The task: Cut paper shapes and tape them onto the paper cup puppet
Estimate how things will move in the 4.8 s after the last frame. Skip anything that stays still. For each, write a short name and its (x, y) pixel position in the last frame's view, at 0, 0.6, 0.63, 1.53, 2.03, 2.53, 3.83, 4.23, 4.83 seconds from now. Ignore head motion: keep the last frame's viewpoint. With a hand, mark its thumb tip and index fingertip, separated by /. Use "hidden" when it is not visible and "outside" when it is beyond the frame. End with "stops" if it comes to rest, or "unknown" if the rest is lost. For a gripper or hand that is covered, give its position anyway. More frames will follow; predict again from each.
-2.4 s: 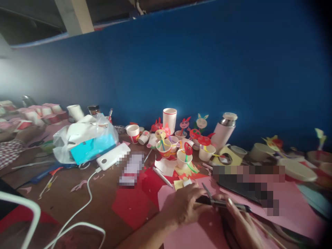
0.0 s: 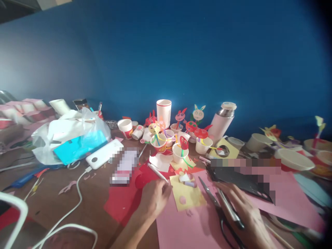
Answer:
black and silver marker: (230, 207) (206, 203) (231, 247) stops
black marker cap: (218, 190) (208, 184) stops
small pink paper cutout: (183, 200) (183, 200) (183, 200) (182, 199) (182, 198) (176, 183) (189, 181) (194, 181) (195, 186)
left hand: (168, 186)/(167, 195) (177, 199)/(180, 205) (177, 199)/(180, 205) (178, 196)/(181, 203) (183, 191)/(185, 201) (177, 184)/(181, 188) (186, 183)/(189, 184) (191, 182)/(192, 185) (192, 187)/(195, 186)
right hand: (225, 203)/(214, 187) (220, 201)/(205, 190) (221, 200)/(206, 189) (187, 192)/(187, 198) (193, 201)/(185, 199) (191, 207)/(197, 215) (200, 188)/(198, 191) (201, 182)/(200, 183) (198, 185)/(196, 185)

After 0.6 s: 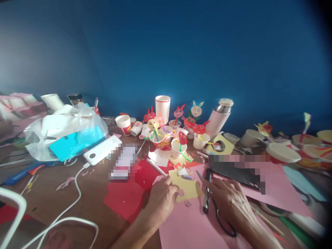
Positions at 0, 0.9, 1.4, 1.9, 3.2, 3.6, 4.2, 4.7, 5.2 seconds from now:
small pink paper cutout: (181, 193) (181, 191) (181, 189) (176, 176) (188, 174) (192, 174) (194, 178) (193, 177) (191, 174)
left hand: (176, 192)/(179, 197) (177, 188)/(180, 194) (182, 183)/(184, 193) (177, 176)/(180, 180) (185, 175)/(188, 177) (190, 175)/(191, 177) (191, 180)/(193, 179) (189, 179)/(188, 179) (189, 175)/(187, 177)
right hand: (217, 191)/(203, 182) (186, 185)/(186, 190) (191, 192)/(184, 191) (189, 198)/(195, 205) (198, 180)/(197, 183) (200, 175)/(198, 176) (196, 177)/(195, 177) (197, 176)/(198, 180) (200, 174)/(195, 177)

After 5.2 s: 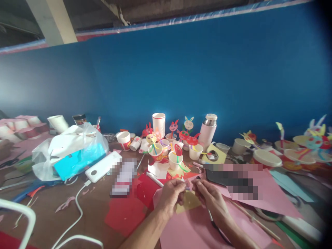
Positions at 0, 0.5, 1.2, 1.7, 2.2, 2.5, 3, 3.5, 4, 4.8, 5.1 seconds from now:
small pink paper cutout: (189, 183) (191, 188) (182, 167) (187, 170) (191, 174) (194, 176) (206, 170) (203, 174) (201, 176) (203, 174) (203, 174)
white paper cup puppet with red face: (175, 160) (175, 160) (175, 161) (189, 172) (181, 183) (181, 180) (177, 175) stops
left hand: (187, 184)/(185, 187) (192, 187)/(190, 193) (172, 170)/(172, 175) (176, 173)/(175, 176) (178, 172)/(177, 179) (183, 179)/(180, 172) (179, 173)/(176, 168) (179, 175)/(179, 169) stops
right hand: (196, 182)/(192, 186) (193, 184)/(194, 190) (184, 170)/(184, 174) (204, 176)/(204, 178) (198, 183)/(197, 187) (198, 179)/(198, 184) (211, 170)/(208, 174) (204, 174)/(204, 179) (201, 175)/(204, 178) (205, 172)/(205, 176) (205, 172)/(205, 175)

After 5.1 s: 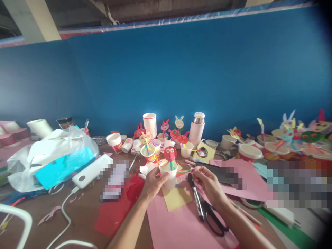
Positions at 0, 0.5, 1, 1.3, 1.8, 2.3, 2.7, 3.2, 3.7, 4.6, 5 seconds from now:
small pink paper cutout: (192, 171) (190, 172) (192, 170) (191, 171) (190, 172) (183, 179) (183, 182) (180, 182) stops
white paper cup puppet with red face: (169, 175) (167, 173) (166, 172) (164, 169) (162, 172) stops
black smartphone: (221, 174) (221, 174) (221, 174) (221, 174) (221, 174) (221, 174) (221, 174) (217, 175) (218, 174) (231, 164) (230, 175)
left hand: (169, 173)/(170, 168) (168, 173)/(167, 167) (167, 173)/(165, 165) (166, 172)/(163, 165) (165, 175)/(161, 166) (182, 185)/(183, 189) (186, 186)/(185, 188) (181, 184)/(178, 188) (180, 189)/(179, 191) stops
right hand: (194, 169)/(195, 172) (194, 169)/(194, 172) (194, 170)/(192, 171) (193, 171)/(192, 171) (192, 171)/(191, 173) (187, 179)/(185, 179) (184, 184)/(184, 184) (223, 173)/(221, 175) (224, 174)/(220, 173) (231, 171)/(232, 155) (223, 172)/(230, 170)

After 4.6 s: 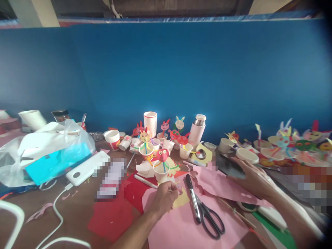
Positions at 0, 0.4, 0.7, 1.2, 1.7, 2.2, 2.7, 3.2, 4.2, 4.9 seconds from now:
black and silver marker: (193, 199) (193, 199) (193, 199) (193, 199) (195, 197) (190, 205) (190, 205) (190, 205) (196, 194) (201, 188)
black marker cap: (189, 181) (189, 181) (189, 181) (189, 181) (189, 182) (182, 187) (182, 187) (182, 187) (188, 181) (194, 172)
small pink paper cutout: (178, 185) (179, 185) (179, 184) (179, 183) (179, 183) (176, 183) (176, 184) (176, 183) (182, 207) (183, 209)
black smartphone: (230, 167) (227, 178) (223, 177) (229, 182) stops
left hand: (180, 191)/(177, 193) (180, 189)/(178, 192) (179, 188)/(176, 191) (178, 187)/(175, 189) (177, 186)/(176, 189) (176, 186)/(176, 188) (175, 187)/(176, 187) (175, 186)/(177, 186) (175, 205)/(176, 212) (176, 220)/(184, 218)
right hand: (229, 175)/(230, 158) (220, 175)/(227, 173) (215, 171)/(222, 170) (201, 185)/(203, 192) (198, 201)/(201, 206) (199, 196)/(203, 204) (213, 215)/(209, 207) (217, 211)/(210, 206) (198, 196)/(204, 206) (202, 192)/(211, 202)

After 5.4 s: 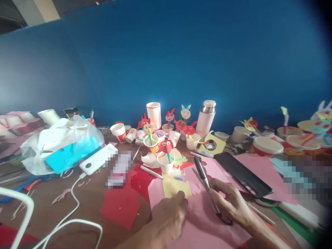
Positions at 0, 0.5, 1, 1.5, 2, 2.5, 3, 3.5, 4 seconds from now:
black and silver marker: (206, 183) (195, 191) (190, 200) (189, 202) (195, 202) (211, 192) (228, 183) (209, 193) (208, 194)
black marker cap: (199, 167) (184, 176) (177, 193) (178, 197) (181, 196) (173, 199) (181, 217) (185, 219) (186, 219)
left hand: (184, 213)/(186, 213) (185, 188)/(187, 186) (192, 203)/(195, 197) (193, 205)/(197, 199) (193, 202)/(195, 202) (178, 195)/(182, 205) (190, 220)/(190, 223) (190, 225)/(192, 222) (190, 225)/(190, 220)
right hand: (208, 187)/(216, 198) (200, 197)/(205, 209) (195, 209)/(185, 195) (193, 210)/(186, 200) (192, 206)/(187, 207) (212, 188)/(200, 174) (219, 181)/(209, 185) (191, 191)/(193, 193) (191, 194)/(196, 199)

